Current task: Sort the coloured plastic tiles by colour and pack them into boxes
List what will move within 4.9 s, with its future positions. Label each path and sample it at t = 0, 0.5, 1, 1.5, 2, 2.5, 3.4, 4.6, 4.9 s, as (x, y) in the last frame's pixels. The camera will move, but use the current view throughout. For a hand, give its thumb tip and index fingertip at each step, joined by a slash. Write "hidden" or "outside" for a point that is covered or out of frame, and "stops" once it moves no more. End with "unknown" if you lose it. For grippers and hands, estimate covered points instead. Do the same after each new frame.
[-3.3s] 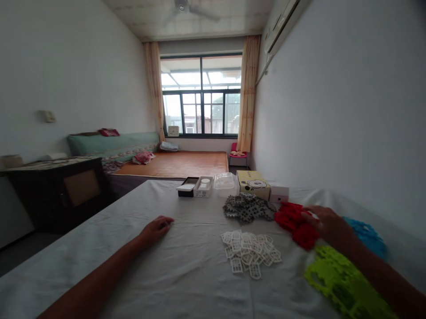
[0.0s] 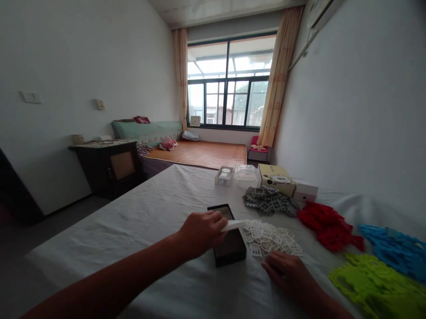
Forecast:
black cardboard box: (226, 236) (219, 229) (219, 229) (217, 238) (222, 241) (226, 243) (227, 247) (229, 244) (231, 245)
flat white card lid: (232, 226) (202, 200) (190, 181) (192, 201) stops
bunch of white tiles: (268, 238) (268, 238) (268, 238) (268, 238) (263, 234) (262, 231) (225, 243) stops
bunch of white tiles: hidden hidden hidden hidden hidden hidden (269, 244) (269, 236) (269, 220)
left hand: (225, 234)/(225, 230) (194, 186)/(191, 195) (188, 187)/(188, 186) (191, 216)/(195, 208) (210, 216)/(215, 210) (211, 214)/(216, 211) (212, 212)/(217, 212) (213, 215)/(218, 212) (214, 215)/(218, 213)
right hand: (264, 266)/(270, 276) (266, 264)/(272, 274) (264, 266)/(257, 260) (226, 266)/(222, 263) (249, 249)/(244, 222) (256, 232)/(250, 223) (218, 232)/(215, 216) (263, 237)/(266, 231) (259, 219)/(265, 218)

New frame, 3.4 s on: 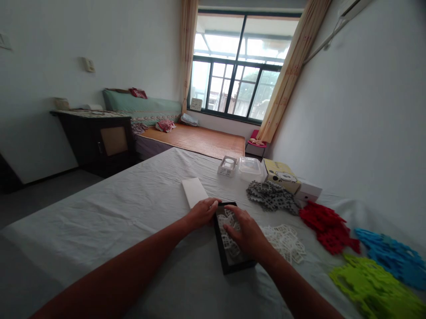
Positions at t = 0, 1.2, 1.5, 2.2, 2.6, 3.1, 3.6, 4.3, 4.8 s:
bunch of white tiles: (285, 243) (275, 232) (279, 217) (238, 242) hidden hidden hidden hidden hidden
few white tiles: hidden hidden (256, 228) (256, 228) (256, 228) (263, 239) (265, 239) (236, 236) hidden
right hand: (227, 224)/(224, 208) (270, 232)/(272, 227) (269, 214)/(275, 214) (253, 217)/(251, 208) (261, 234)/(263, 220) (256, 237)/(257, 235) (262, 234)/(263, 236) (249, 220)/(244, 213) (275, 250)/(277, 246)

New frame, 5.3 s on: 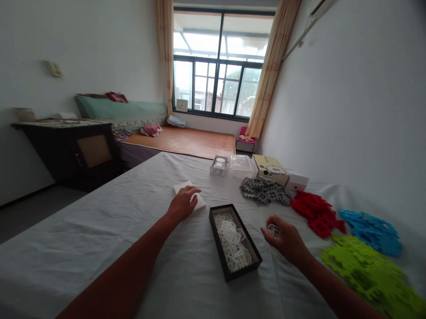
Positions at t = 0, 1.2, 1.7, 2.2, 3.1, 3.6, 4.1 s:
black cardboard box: (234, 241) (234, 241) (234, 241) (234, 241) (394, 282) outside outside
flat white card lid: (190, 197) (237, 232) (236, 244) (232, 234) (401, 271) outside outside
left hand: (195, 197)/(202, 192) (252, 273)/(285, 266) (243, 290)/(273, 261) (212, 201)/(216, 201) (247, 216)/(245, 217) (251, 219)/(248, 219) (234, 202)/(234, 202)
right hand: (262, 229)/(268, 231) (266, 223)/(258, 215) (264, 235)/(255, 231) (253, 274)/(256, 226) outside unknown

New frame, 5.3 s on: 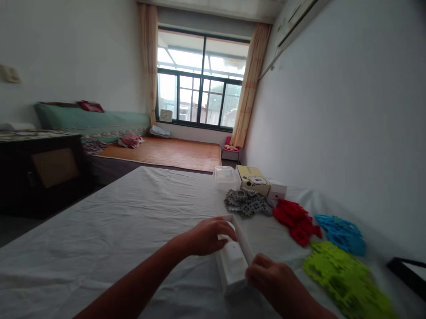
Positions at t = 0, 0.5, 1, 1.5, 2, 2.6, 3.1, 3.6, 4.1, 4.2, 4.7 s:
white cardboard box: (232, 257) (250, 266) (255, 267) stops
white moulded box insert: (232, 251) (243, 252) (244, 228) (190, 230) stops
bunch of green tiles: (343, 276) (343, 276) (343, 276) (343, 276) (343, 276) (343, 276) (346, 273) (343, 270) (340, 267) (341, 267) (340, 262)
left hand: (223, 239)/(240, 241) (257, 271)/(277, 281) (256, 239)/(272, 224) (195, 228)/(213, 225) (201, 231)/(213, 230) (202, 233)/(213, 237) (207, 235)/(212, 238) stops
right hand: (251, 276)/(249, 283) (286, 299)/(277, 295) (292, 300)/(281, 282) (361, 221)/(357, 214) (334, 218)/(332, 211) (341, 290)/(321, 243) (333, 282)/(323, 249) (336, 278)/(328, 248) (337, 274)/(328, 244) (338, 274)/(329, 244) (340, 271)/(331, 242)

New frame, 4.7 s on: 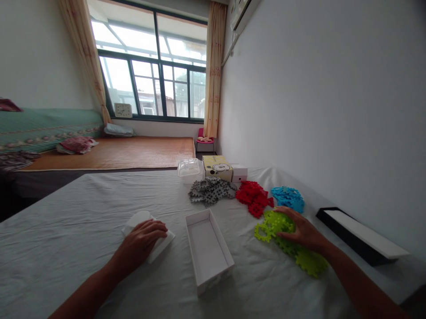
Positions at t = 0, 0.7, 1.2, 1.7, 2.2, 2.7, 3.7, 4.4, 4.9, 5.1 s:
white moulded box insert: (148, 236) (148, 235) (147, 236) (146, 236) (139, 240) (138, 241) (143, 235) (139, 235) (138, 237) (137, 238)
bunch of green tiles: (280, 226) (282, 223) (283, 220) (281, 201) (204, 236) (207, 249) (207, 249) (207, 249) hidden hidden
bunch of green tiles: hidden hidden hidden (284, 233) (284, 233) (284, 233) (277, 228) (277, 205) (207, 223) (209, 241)
left hand: (161, 237)/(167, 238) (159, 237)/(167, 239) (159, 238)/(166, 239) (158, 238)/(166, 242) (158, 244)/(165, 249) (159, 245)/(166, 251) (163, 243)/(169, 247) (160, 244)/(168, 250) (158, 246)/(165, 251) (158, 247)/(165, 253)
right hand: (279, 233)/(274, 211) (282, 228)/(278, 208) (289, 220)/(285, 206) (278, 211)/(275, 198) (193, 240)/(197, 213) (200, 237)/(195, 230) (279, 237)/(275, 220) (270, 214)/(274, 203) (196, 228)/(204, 213) (207, 222)/(205, 217)

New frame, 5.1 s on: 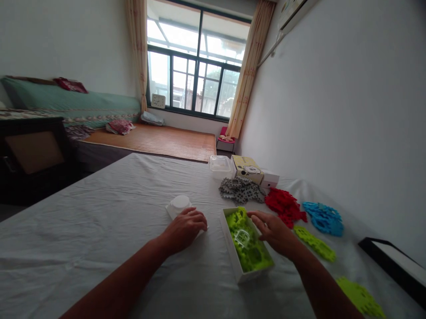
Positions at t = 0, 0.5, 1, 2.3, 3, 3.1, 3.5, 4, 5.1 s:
few green tiles: (315, 244) (315, 244) hidden (249, 239) (243, 233) stops
green ring tile: (296, 244) (296, 244) (296, 244) (296, 244) (281, 227) (264, 237) (258, 247) hidden hidden
solid green toothed tiles: (361, 298) (361, 298) (361, 298) (361, 298) (361, 298) (361, 298) (361, 298) (354, 288) (256, 238)
left hand: (201, 228)/(206, 235) (201, 227)/(207, 235) (204, 226)/(210, 233) (202, 229)/(208, 236) (203, 228)/(210, 236) (202, 229)/(209, 236) (204, 229)/(209, 236) (204, 228)/(210, 235) (189, 229)/(202, 214)
right hand: (251, 217)/(245, 212) (262, 221)/(257, 209) unknown

